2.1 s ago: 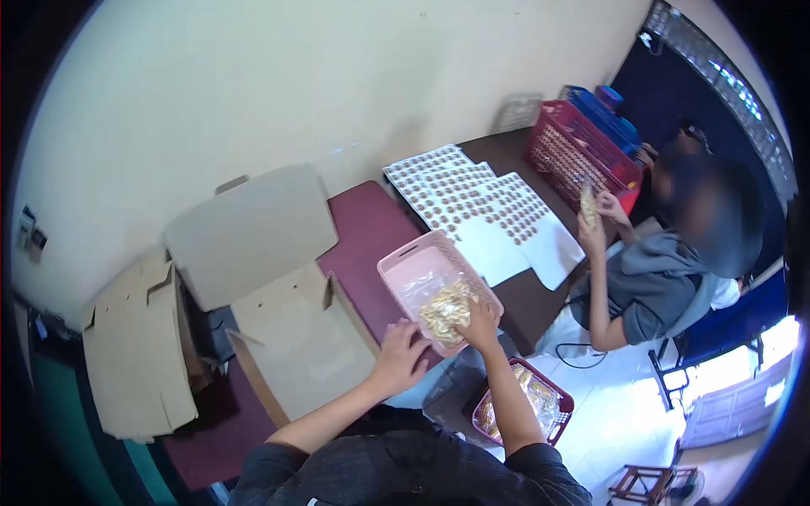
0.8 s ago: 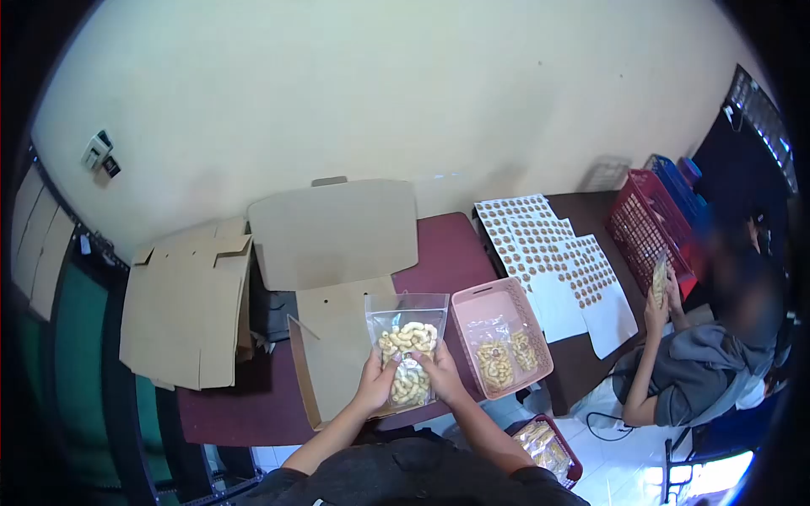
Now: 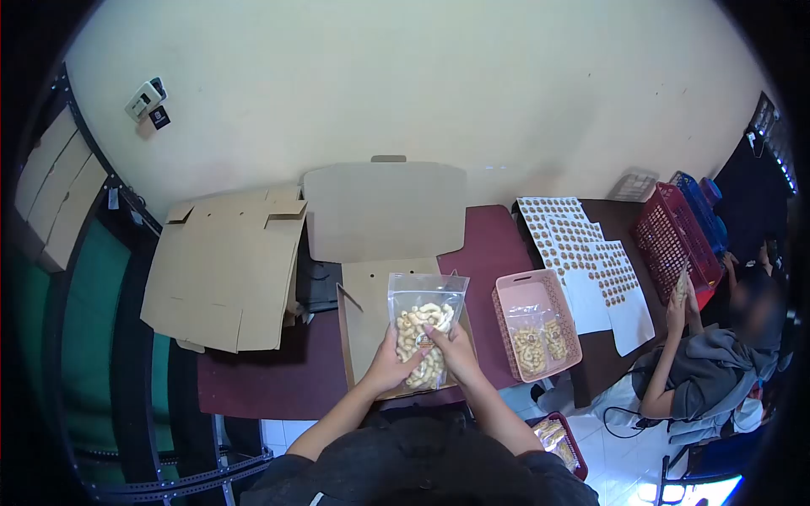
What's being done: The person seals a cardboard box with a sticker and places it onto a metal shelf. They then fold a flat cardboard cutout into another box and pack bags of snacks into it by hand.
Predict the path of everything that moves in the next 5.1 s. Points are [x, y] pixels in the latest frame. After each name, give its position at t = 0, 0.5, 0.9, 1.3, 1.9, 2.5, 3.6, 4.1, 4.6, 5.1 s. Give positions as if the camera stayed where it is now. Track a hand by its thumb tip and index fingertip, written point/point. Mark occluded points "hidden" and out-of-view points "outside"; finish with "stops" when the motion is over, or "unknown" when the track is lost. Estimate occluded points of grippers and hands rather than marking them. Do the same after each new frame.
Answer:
clear zip bag of snacks: [425, 331] [410, 328] [424, 331] [405, 348] [410, 336] [393, 329] [395, 359] [392, 345] [395, 347] [376, 358]
left hand: [425, 351]/[409, 319] [414, 347]/[395, 316] [421, 353]/[406, 315] [396, 334]/[391, 332] [352, 309]/[357, 295] [386, 335]/[390, 328] [362, 342]/[367, 345] [400, 360]/[378, 329] [367, 363]/[362, 346] [363, 374]/[346, 352]
right hand: [427, 328]/[428, 315] [416, 318]/[416, 309] [437, 310]/[435, 302] [411, 333]/[411, 332] [441, 310]/[424, 304] [398, 318]/[427, 286] [423, 349]/[409, 352] [420, 319]/[409, 310] [396, 352]/[412, 331] [375, 372]/[398, 338]

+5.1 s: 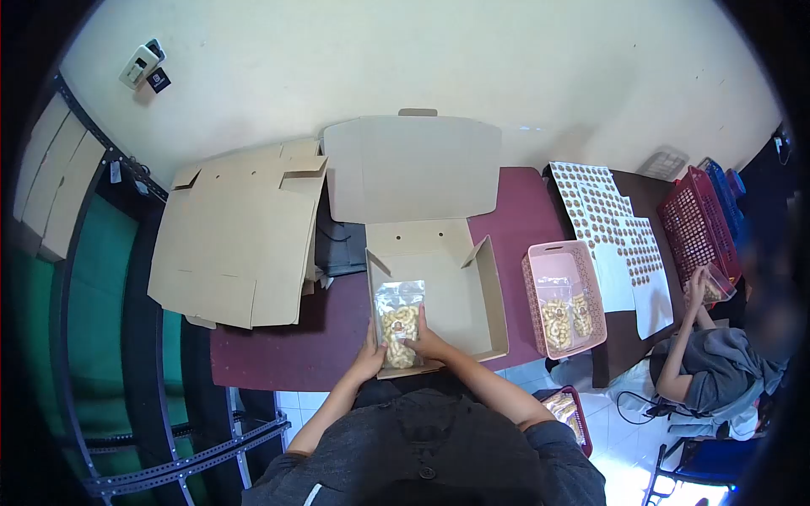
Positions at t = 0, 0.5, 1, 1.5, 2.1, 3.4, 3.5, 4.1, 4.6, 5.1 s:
clear zip bag of snacks: [554, 316] [554, 316] [564, 305] [566, 308] [501, 284] [430, 312] [431, 312] [448, 311] [461, 312] [476, 332]
left hand: [387, 345]/[368, 320] [388, 331]/[354, 302] [530, 341]/[539, 322] [554, 325]/[544, 313] [500, 299]/[456, 276] [429, 329]/[410, 299] [431, 326]/[411, 298] [445, 327]/[423, 303] [444, 314]/[432, 297] [455, 314]/[448, 306]
right hand: [399, 342]/[424, 305] [412, 342]/[438, 297] [555, 311]/[561, 302] [558, 321]/[564, 312] [510, 312]/[507, 295] [439, 307]/[433, 298] [436, 311]/[431, 300] [455, 300]/[447, 296] [460, 327]/[468, 291] [476, 312]/[472, 310]

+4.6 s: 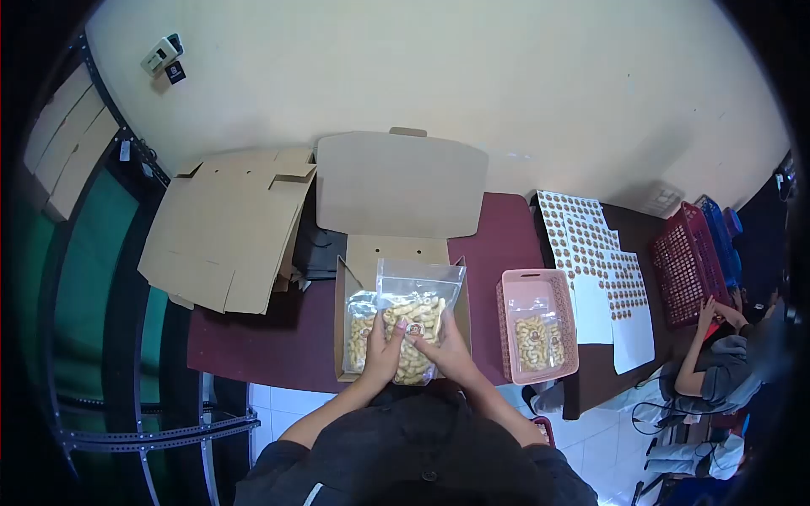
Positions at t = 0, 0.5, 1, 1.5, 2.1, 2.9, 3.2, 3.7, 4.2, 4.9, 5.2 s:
clear zip bag of snacks: [415, 321] [424, 340] [444, 323] [423, 326] [422, 330] [406, 320] [414, 318] [425, 329] [398, 335] stops
left hand: [401, 323]/[393, 306] [410, 323]/[405, 315] [397, 312]/[395, 283] [424, 334]/[427, 323] [402, 340]/[408, 339] [413, 328]/[394, 301] [393, 322]/[392, 310] [380, 351]/[356, 319] [394, 357]/[384, 322] [379, 344]/[377, 322] [381, 354]/[374, 326]
right hand: [413, 337]/[427, 304] [429, 323]/[427, 322] [468, 307]/[455, 292] [428, 324]/[456, 288] [455, 318]/[439, 326] [444, 301]/[440, 281] [425, 323]/[417, 321] [429, 327]/[436, 324] [401, 338]/[420, 319] [392, 360]/[417, 320] [396, 353]/[409, 316]

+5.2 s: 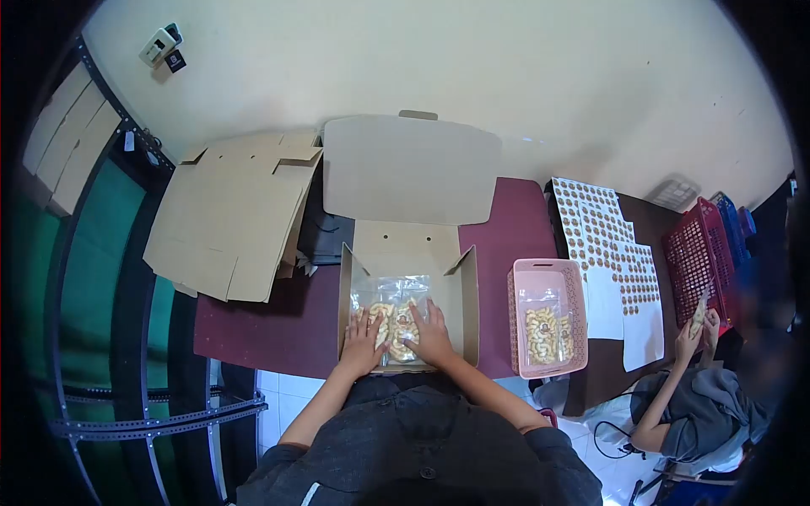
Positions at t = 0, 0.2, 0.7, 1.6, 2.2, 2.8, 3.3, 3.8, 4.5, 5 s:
clear zip bag of snacks: [542, 329] [542, 329] [542, 329] [548, 320] [554, 297] [436, 296] [398, 303] [416, 300] [419, 303] [409, 300]
left hand: [387, 342]/[380, 313] [388, 347]/[380, 316] [407, 343]/[399, 310] [534, 342]/[520, 338] [546, 315]/[540, 284] [431, 301]/[423, 281] [388, 297]/[383, 281] [417, 320]/[398, 280] [421, 325]/[400, 282] [402, 306]/[393, 285]
right hand: [402, 341]/[416, 304] [398, 352]/[400, 319] [423, 331]/[422, 318] [549, 337]/[561, 334] [558, 312]/[569, 307] [441, 302]/[446, 284] [408, 294]/[407, 281] [419, 297]/[423, 282] [412, 303]/[420, 284] [409, 307]/[422, 277]

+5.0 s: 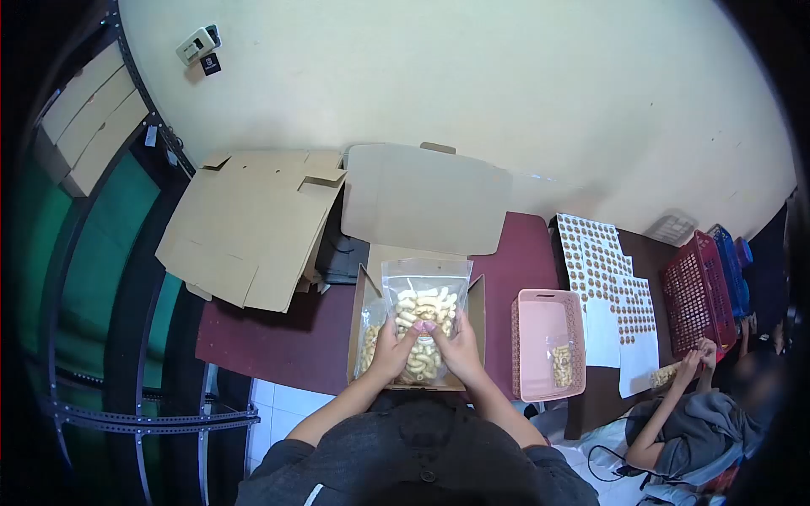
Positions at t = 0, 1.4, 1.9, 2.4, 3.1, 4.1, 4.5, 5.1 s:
clear zip bag of snacks: [425, 320] [423, 365] [425, 374] [432, 311] [426, 324] [430, 356] [432, 358] [443, 321]
left hand: [419, 325]/[410, 305] [406, 350]/[411, 325] [393, 357]/[402, 319] [443, 347]/[436, 297] [421, 328]/[422, 321] [403, 351]/[407, 346] [401, 344]/[402, 341] [457, 351]/[433, 311]
right hand: [427, 326]/[438, 299] [453, 355]/[438, 346] [466, 368]/[441, 356] [431, 331]/[436, 295] [432, 319]/[432, 313] [467, 350]/[458, 347] [471, 351]/[464, 346] [464, 331]/[454, 315]

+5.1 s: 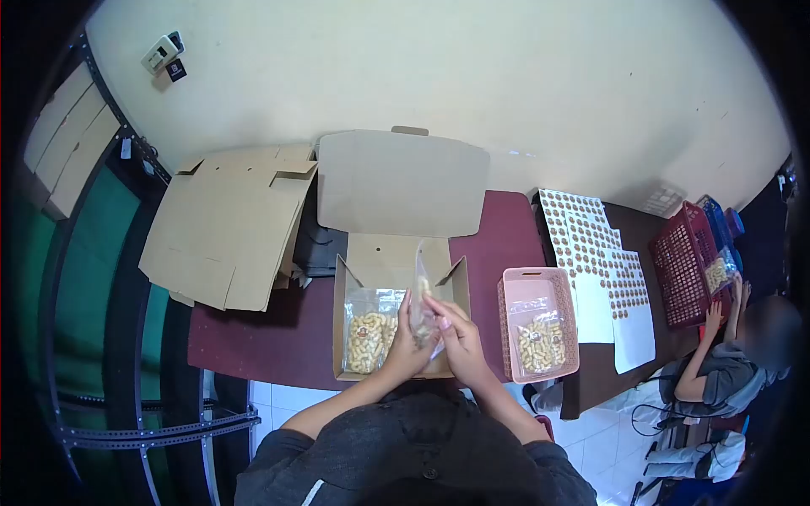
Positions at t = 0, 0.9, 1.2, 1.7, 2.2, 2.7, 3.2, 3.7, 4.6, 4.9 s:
clear zip bag of snacks: [423, 307] [439, 327] [436, 327] [436, 327] [436, 327] [436, 327] [436, 327] [436, 327] [436, 327] hidden
clear zip bag of snacks: [538, 338] [538, 338] [538, 338] [538, 338] [538, 338] [538, 338] [538, 338] [537, 332] [479, 288] [416, 304]
left hand: [439, 337]/[413, 298] [403, 367]/[400, 326] [401, 371]/[404, 335] [383, 329]/[373, 304] [388, 338]/[371, 306] [383, 361]/[379, 320] [490, 351]/[500, 334] [527, 360]/[516, 358] [469, 296]/[447, 274] [412, 315]/[396, 294]
right hand: [441, 317]/[431, 301] [429, 339]/[433, 314] [414, 335]/[412, 314] [394, 335]/[395, 313] [402, 329]/[400, 308] [415, 328]/[420, 306] [530, 322]/[534, 312] [539, 345]/[554, 336] [488, 307]/[492, 295] [428, 318]/[431, 300]

